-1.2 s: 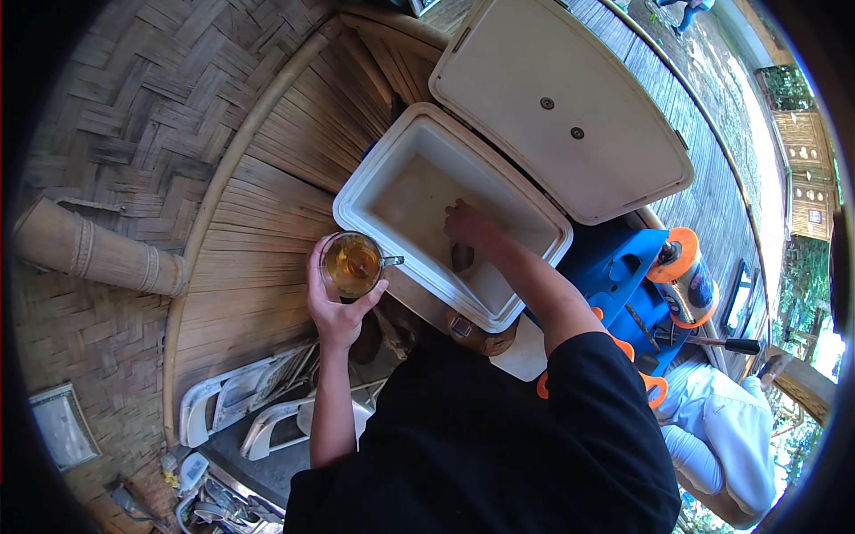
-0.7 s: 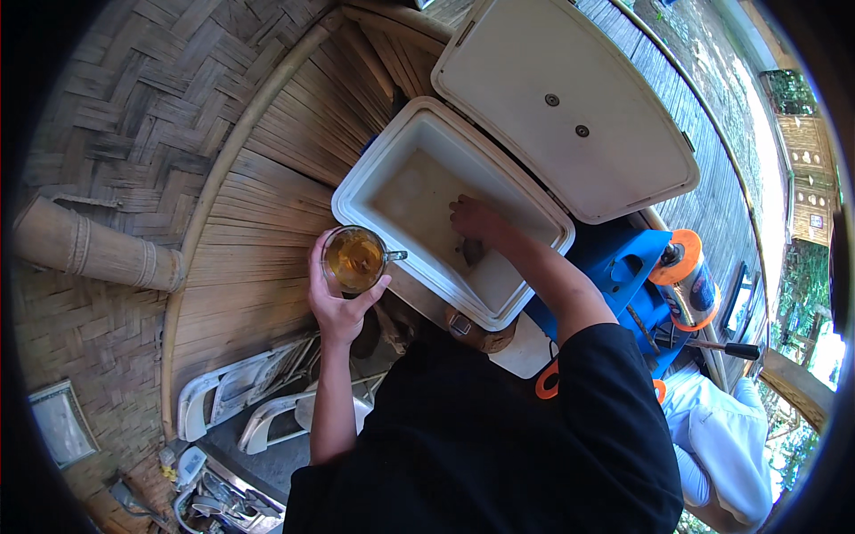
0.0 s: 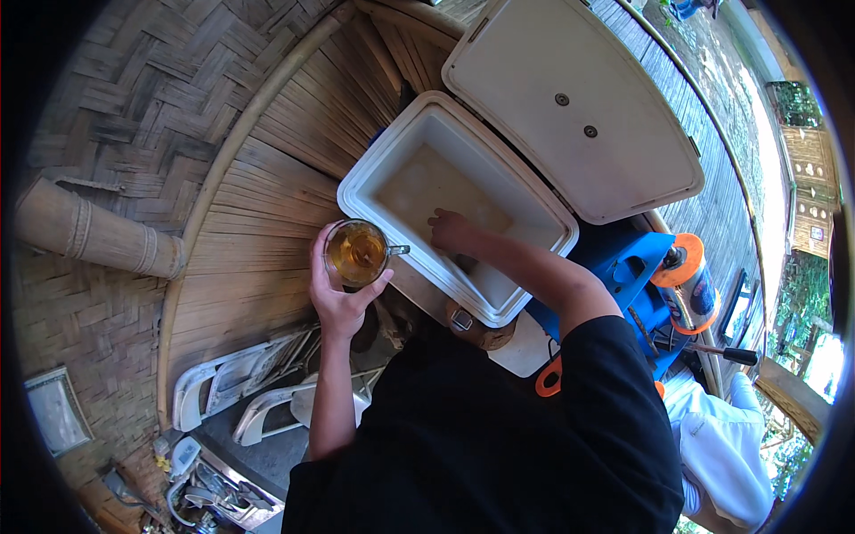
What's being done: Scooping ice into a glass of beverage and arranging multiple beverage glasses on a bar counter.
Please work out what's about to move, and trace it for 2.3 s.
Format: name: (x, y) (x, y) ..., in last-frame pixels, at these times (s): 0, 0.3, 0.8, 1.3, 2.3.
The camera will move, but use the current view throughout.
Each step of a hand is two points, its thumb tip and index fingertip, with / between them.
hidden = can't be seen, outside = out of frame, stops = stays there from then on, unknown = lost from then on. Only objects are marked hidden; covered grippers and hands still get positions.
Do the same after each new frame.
glass mug of amber drink: (358, 252) (358, 253) (355, 252) (364, 252) (388, 256)
metal ice scoop: (465, 260) (467, 261) (471, 264) (487, 258) (485, 246)
left hand: (387, 273)/(333, 225) (389, 275)/(335, 225) (387, 273)/(333, 223) (396, 275)/(343, 223) (416, 281)/(371, 228)
right hand: (449, 246)/(447, 248) (451, 248)/(448, 248) (450, 249)/(450, 249) (484, 228)/(480, 230) (503, 220)/(494, 217)

